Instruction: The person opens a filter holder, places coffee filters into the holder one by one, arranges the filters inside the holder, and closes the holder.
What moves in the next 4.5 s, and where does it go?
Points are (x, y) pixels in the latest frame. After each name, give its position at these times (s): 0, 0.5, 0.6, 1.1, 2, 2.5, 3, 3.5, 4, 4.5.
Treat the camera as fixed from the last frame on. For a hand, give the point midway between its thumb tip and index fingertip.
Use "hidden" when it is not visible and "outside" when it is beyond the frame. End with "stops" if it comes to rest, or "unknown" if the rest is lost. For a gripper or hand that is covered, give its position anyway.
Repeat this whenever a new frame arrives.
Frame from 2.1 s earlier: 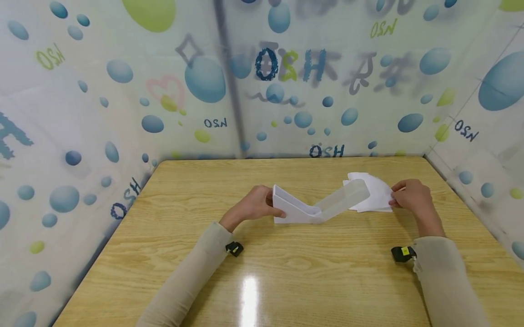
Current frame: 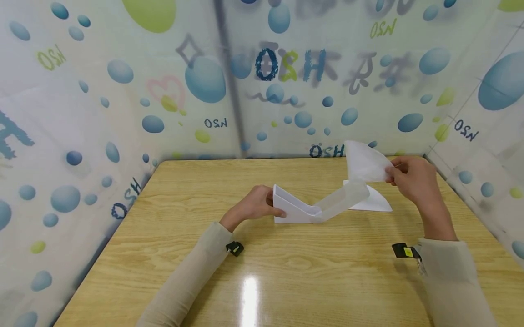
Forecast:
white paper coffee filter: (364, 163) (364, 162) (364, 162) (359, 161) (351, 160) (344, 159) (335, 158) (326, 162) (310, 169) (299, 179)
right hand: (383, 168) (383, 167) (383, 167) (378, 166) (370, 164) (364, 164) (353, 165) (344, 169) (331, 178) (318, 185)

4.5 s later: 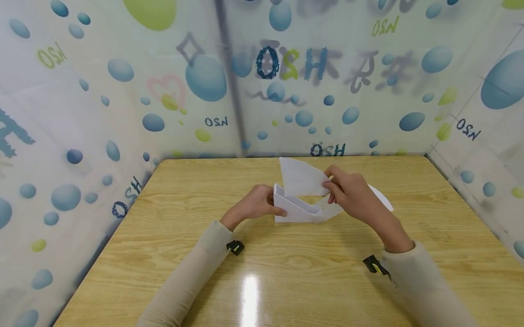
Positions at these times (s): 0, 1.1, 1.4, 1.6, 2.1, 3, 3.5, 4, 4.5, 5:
white paper coffee filter: (300, 178) (294, 192) (293, 192) (295, 187) (295, 193) (294, 194) stops
right hand: (319, 184) (310, 196) (310, 195) (311, 193) (310, 194) (307, 198) (307, 201) (306, 205) stops

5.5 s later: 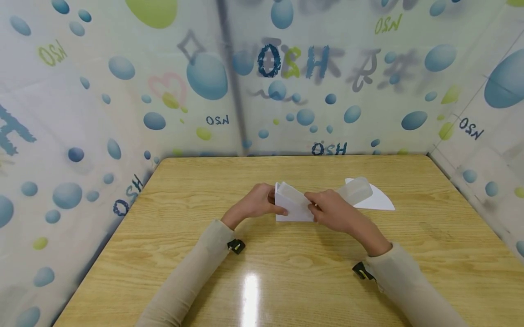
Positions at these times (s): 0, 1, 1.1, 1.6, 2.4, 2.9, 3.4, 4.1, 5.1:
right hand: (305, 209) (299, 210) (299, 209) (302, 211) (298, 211) (298, 209) (299, 207) (307, 190) (342, 163)

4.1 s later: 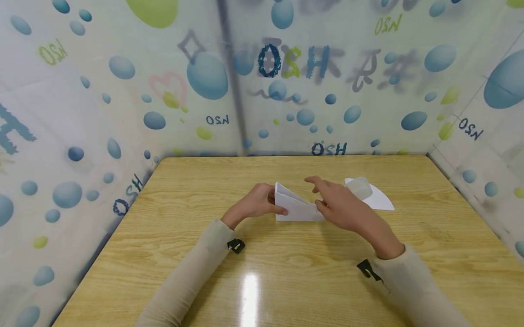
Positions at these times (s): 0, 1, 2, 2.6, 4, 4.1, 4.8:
right hand: (306, 190) (341, 163) (378, 159) (378, 181) (378, 200) (378, 200) (388, 196)

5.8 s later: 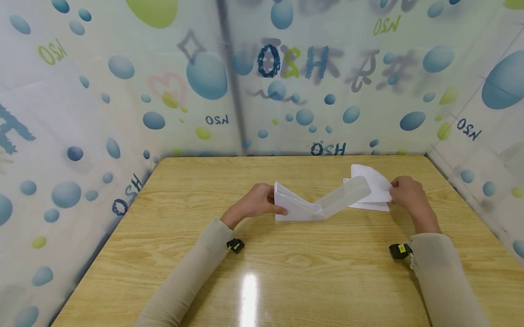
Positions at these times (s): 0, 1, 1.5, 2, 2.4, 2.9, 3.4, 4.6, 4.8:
white paper coffee filter: (371, 183) (368, 169) (366, 163) (366, 158) (366, 156) (364, 154) (361, 152) (331, 162) (327, 164)
right hand: (391, 188) (389, 173) (388, 167) (390, 161) (389, 159) (388, 158) (385, 157) (353, 163) (348, 165)

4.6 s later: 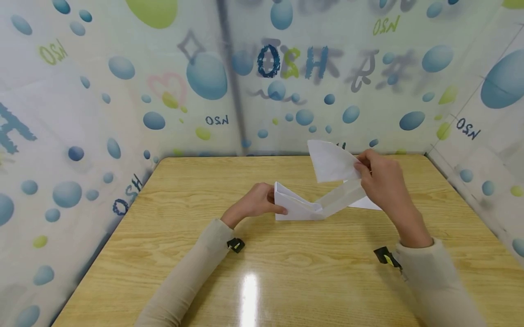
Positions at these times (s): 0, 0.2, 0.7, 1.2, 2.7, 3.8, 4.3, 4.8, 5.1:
white paper coffee filter: (331, 162) (327, 163) (313, 170) (306, 172) (294, 184) (294, 187) (295, 186) (295, 191) (294, 192)
right hand: (353, 163) (348, 164) (334, 170) (326, 174) (311, 187) (309, 193) stops

